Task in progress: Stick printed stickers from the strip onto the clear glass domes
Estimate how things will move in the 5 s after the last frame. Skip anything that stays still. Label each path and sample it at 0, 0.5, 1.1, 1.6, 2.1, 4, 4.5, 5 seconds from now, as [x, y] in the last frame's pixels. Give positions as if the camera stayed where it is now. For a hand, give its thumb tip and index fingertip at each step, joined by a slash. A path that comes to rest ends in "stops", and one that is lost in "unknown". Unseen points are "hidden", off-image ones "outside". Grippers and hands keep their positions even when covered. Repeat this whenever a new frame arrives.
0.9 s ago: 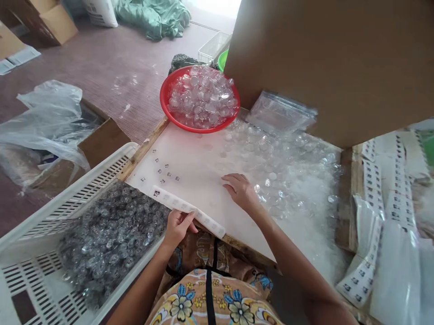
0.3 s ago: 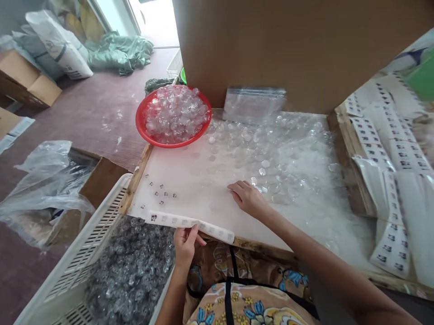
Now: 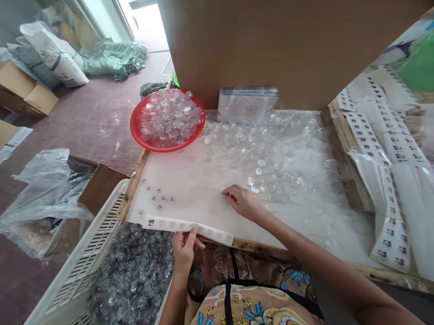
right hand: [228, 195]/[224, 194] [232, 189]/[225, 187] [221, 207]/[218, 200] [229, 186]/[225, 184] [237, 184]/[225, 183] [235, 188]/[229, 189] [235, 187]/[229, 188] [234, 184]/[230, 187]

